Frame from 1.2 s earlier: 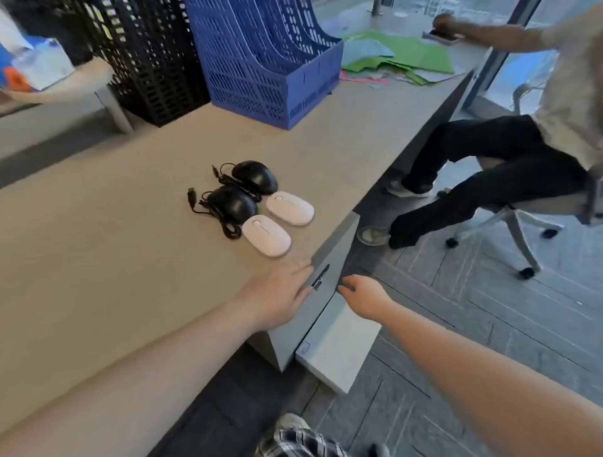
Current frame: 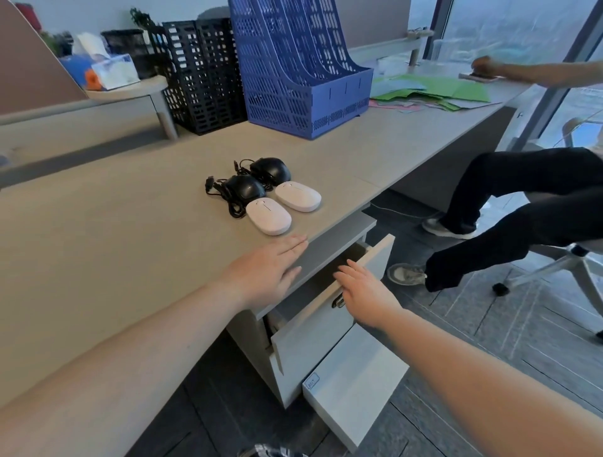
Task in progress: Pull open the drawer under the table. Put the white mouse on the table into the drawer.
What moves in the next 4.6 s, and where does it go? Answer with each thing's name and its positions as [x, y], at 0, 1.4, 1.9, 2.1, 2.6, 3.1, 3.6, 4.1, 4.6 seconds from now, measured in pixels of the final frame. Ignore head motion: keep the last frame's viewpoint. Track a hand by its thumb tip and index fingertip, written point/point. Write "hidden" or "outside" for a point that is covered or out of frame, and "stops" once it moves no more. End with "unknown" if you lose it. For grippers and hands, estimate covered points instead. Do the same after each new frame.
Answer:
light wooden drawer: [325, 302] [366, 346] stops
white wireless mouse: [269, 216] [269, 216] [269, 215] [272, 214] [285, 222] [306, 260] [326, 294] [343, 324] [334, 322]
white wireless mouse: [298, 196] [298, 196] [298, 196] [295, 194] [319, 212] [377, 287] [353, 306] stops
left hand: [298, 266]/[308, 235] [299, 260]/[303, 236] [278, 229]/[254, 200] [288, 223]/[260, 200] [313, 235]/[269, 210] [368, 322]/[334, 276] [344, 330]/[328, 308] [361, 343]/[321, 292] [318, 225]/[309, 232]
right hand: [344, 284]/[333, 269] [428, 330]/[423, 339] [311, 219]/[308, 199] [287, 201]/[300, 174] [309, 222]/[327, 188] [376, 303]/[384, 269] [350, 318]/[360, 295] [357, 302]/[360, 288] [325, 206]/[326, 206]

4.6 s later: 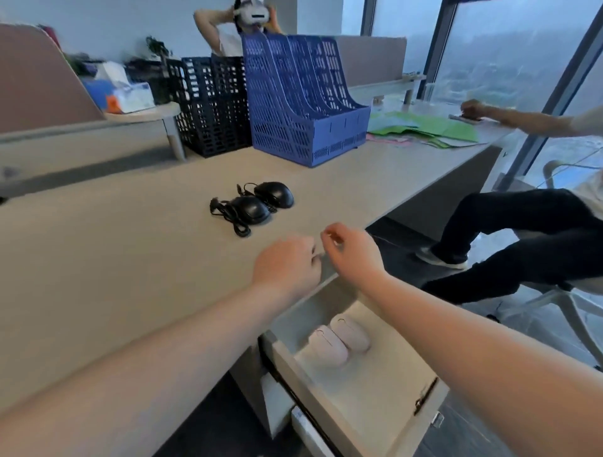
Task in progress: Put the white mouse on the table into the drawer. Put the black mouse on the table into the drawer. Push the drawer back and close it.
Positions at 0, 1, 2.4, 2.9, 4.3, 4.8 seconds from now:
light wooden drawer: [363, 372] [363, 372] [363, 372] [363, 372] [376, 379] [350, 365]
black wired mouse: [248, 210] [224, 208] [354, 373] [351, 385] [355, 390] [355, 390]
black wired mouse: [274, 195] [264, 195] [387, 351] [380, 367] [385, 363] [385, 363]
left hand: [317, 250]/[308, 256] [251, 220]/[243, 210] [368, 391]/[369, 371] [392, 408]/[371, 382] [364, 308]/[354, 298] [308, 248]/[289, 222]
right hand: [324, 232]/[324, 231] [254, 203]/[261, 184] [386, 359]/[380, 343] [378, 379]/[370, 351] [446, 360]/[450, 325] [415, 354]/[427, 333]

